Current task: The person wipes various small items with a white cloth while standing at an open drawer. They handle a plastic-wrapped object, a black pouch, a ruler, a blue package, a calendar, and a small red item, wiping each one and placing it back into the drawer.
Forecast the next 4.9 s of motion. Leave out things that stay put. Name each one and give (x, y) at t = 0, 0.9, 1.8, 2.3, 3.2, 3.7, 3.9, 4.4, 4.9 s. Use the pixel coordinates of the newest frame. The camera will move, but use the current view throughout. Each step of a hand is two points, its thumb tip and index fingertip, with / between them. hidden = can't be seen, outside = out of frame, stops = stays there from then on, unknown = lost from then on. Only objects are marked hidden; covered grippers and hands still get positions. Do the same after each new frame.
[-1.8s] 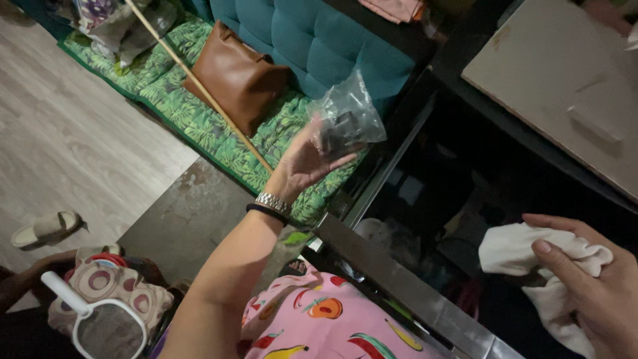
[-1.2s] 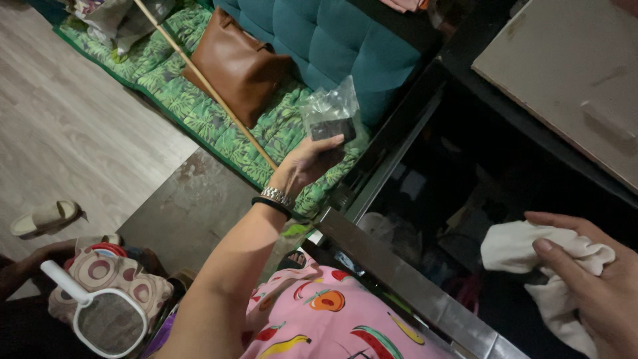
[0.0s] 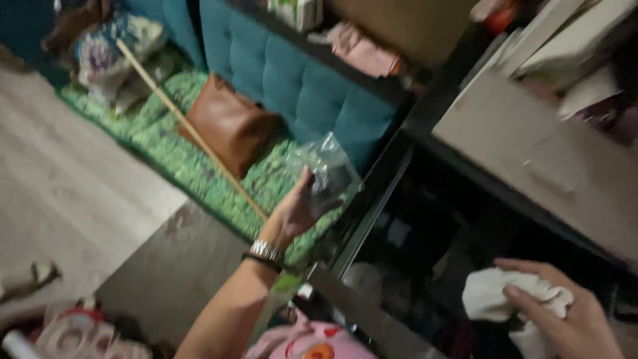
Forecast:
clear plastic bag with black parts: (327, 175) (334, 164) (348, 149) (312, 150) (320, 160) (319, 159) (314, 158) (320, 161) (271, 156)
white cloth: (513, 301) (502, 292) (516, 297) (515, 300) (512, 311) (510, 314) (509, 314) stops
left hand: (306, 165)/(335, 168) (306, 156)/(333, 150) (317, 146)/(348, 142) (302, 170)/(317, 154) (329, 194)/(325, 155) (326, 184)/(328, 160) (321, 181)/(322, 159) (325, 181)/(331, 170) (265, 166)/(283, 155)
right hand: (509, 285)/(505, 269) (498, 279)/(499, 266) (510, 283)/(511, 269) (503, 287)/(507, 271) (505, 302)/(506, 281) (501, 306)/(501, 284) (498, 306)/(499, 285) stops

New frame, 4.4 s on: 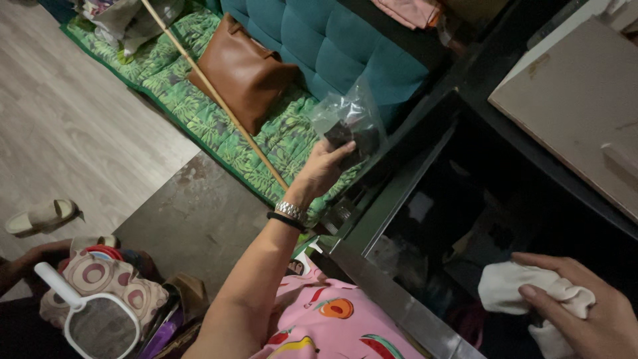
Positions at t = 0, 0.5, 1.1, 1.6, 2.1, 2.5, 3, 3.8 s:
clear plastic bag with black parts: (348, 122) (296, 113) (246, 132) (263, 128) (285, 126) (328, 124) (379, 134) (379, 145)
white cloth: (533, 294) (531, 293) (532, 295) (530, 294) (527, 292) (524, 296) (439, 169) (440, 163)
small black plastic piece: hidden hidden hidden hidden hidden (310, 122) (378, 115) (391, 106)
left hand: (352, 144)/(358, 133) (290, 123)/(307, 113) (248, 128)/(250, 124) (282, 128)/(274, 124) (295, 136)/(282, 126) (336, 138)/(329, 120) (382, 142)/(390, 121) (366, 149)/(372, 114)
right hand: (521, 286)/(523, 265) (521, 288)/(523, 264) (519, 290)/(525, 264) (515, 286)/(519, 262) (512, 288)/(516, 263) (510, 273)/(515, 259) (392, 122)/(395, 114) (409, 104)/(407, 111)

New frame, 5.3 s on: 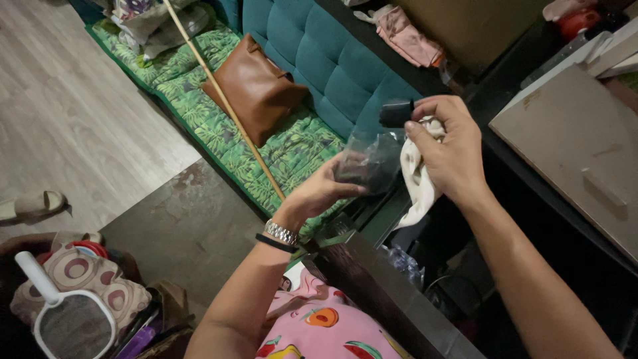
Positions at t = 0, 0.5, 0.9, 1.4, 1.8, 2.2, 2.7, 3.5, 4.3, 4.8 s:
clear plastic bag with black parts: (372, 162) (366, 159) (359, 149) (366, 141) (364, 153) (368, 157) (364, 160) (360, 162) (348, 131) (350, 139)
small black plastic piece: (396, 113) (389, 132) (405, 112) (391, 120) (381, 136) (388, 135) (395, 117) (402, 106) (402, 109) (394, 117)
left hand: (361, 191)/(366, 161) (343, 169)/(357, 147) (326, 136)/(342, 130) (337, 121)/(357, 119) (360, 143)/(369, 129) (369, 149)/(373, 134) (356, 153)/(361, 146) (339, 158)/(343, 157) (321, 146)/(327, 131) (304, 127)/(339, 115)
right hand: (409, 127)/(415, 119) (403, 133)/(407, 125) (416, 119)/(424, 115) (403, 125)/(406, 115) (393, 135)/(391, 119) (388, 147)/(398, 127) (393, 131)/(405, 109) (411, 113)/(408, 112) (417, 105)/(408, 106) (396, 131)/(412, 113)

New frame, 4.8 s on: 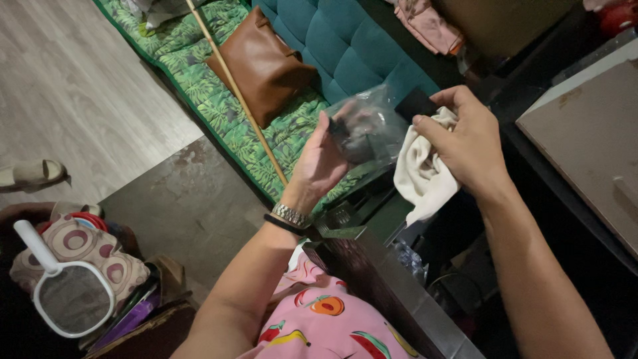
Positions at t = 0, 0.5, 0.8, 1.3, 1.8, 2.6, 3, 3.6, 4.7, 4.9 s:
clear plastic bag with black parts: (366, 127) (369, 133) (371, 123) (394, 120) (484, 135) (519, 138) (514, 140) (516, 175) (519, 208) (525, 208)
white cloth: (426, 168) (425, 172) (431, 167) (467, 170) (534, 247) (570, 304) (559, 306) (523, 273) (540, 289) (540, 289)
small black plastic piece: (416, 106) (410, 115) (424, 105) (473, 107) (559, 169) (609, 214) (590, 216) (537, 223) hidden hidden
left hand: (320, 111)/(356, 101) (324, 105)/(366, 98) (324, 104)/(358, 94) (342, 90)/(380, 81) (434, 67)/(485, 73) (482, 103)/(511, 121) (480, 115)/(514, 137) (490, 122)/(516, 141) (527, 145)/(555, 155) (528, 144)/(555, 157)
right hand: (417, 120)/(435, 103) (413, 128)/(431, 107) (428, 121)/(447, 99) (480, 121)/(492, 87) (568, 198)/(585, 166) (636, 243)/(603, 198) (614, 241)/(584, 202) (550, 254)/(580, 223) (544, 249)/(549, 234) (557, 246)/(561, 230)

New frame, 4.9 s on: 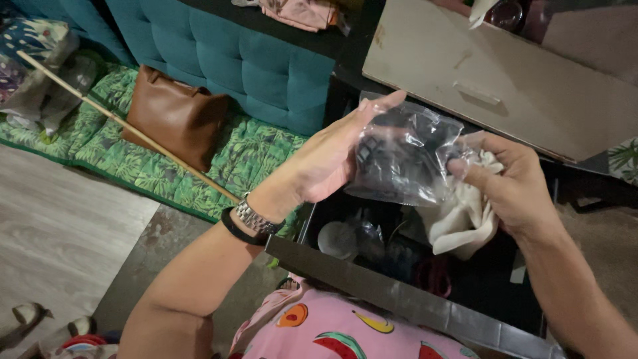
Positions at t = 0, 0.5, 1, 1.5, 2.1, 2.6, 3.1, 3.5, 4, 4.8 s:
clear plastic bag with black parts: (407, 151) (412, 155) (417, 156) (414, 150) (435, 151) (429, 153) (426, 145) (433, 148) (428, 160) (429, 157)
white cloth: (461, 211) (465, 211) (447, 223) (441, 226) (494, 198) (494, 173) (448, 243) (455, 233) (459, 232) (460, 218)
left hand: (363, 101)/(402, 97) (382, 183)/(408, 110) (393, 147)/(417, 126) (383, 125)/(406, 117) (397, 154)/(420, 127) (407, 154)/(412, 154) (408, 146)/(407, 150) (406, 143)/(416, 150) (407, 143)/(402, 166) (397, 138)/(415, 147)
right hand: (454, 167)/(453, 151) (463, 166)/(461, 146) (455, 155)/(443, 156) (458, 165)/(434, 159) (498, 158)/(494, 148) (485, 126)/(485, 109) (441, 204)/(432, 192) (461, 191)/(445, 169) (467, 177)/(448, 180) (467, 168)/(455, 167)

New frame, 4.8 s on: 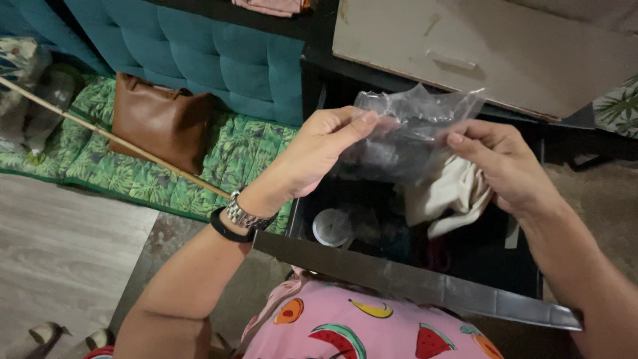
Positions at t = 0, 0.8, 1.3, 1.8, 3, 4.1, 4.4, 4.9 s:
clear plastic bag with black parts: (409, 135) (406, 136) (397, 137) (399, 141) (386, 126) (331, 55) (338, 60) (342, 61)
white cloth: (449, 193) (454, 189) (450, 181) (451, 177) (402, 203) (411, 180) (398, 174) (402, 164)
left hand: (369, 119)/(391, 126) (361, 114)/(355, 110) (361, 143)/(376, 99) (373, 152)/(380, 106) (374, 146)/(375, 90) (329, 68)/(333, 51) (340, 73)/(343, 54) (343, 73)/(346, 53)
right hand: (451, 140)/(439, 140) (461, 136)/(476, 121) (449, 158)/(436, 126) (450, 147)/(447, 136) (402, 167)/(396, 141) (412, 143)/(399, 142) (387, 125)/(374, 114) (394, 116)/(384, 91)

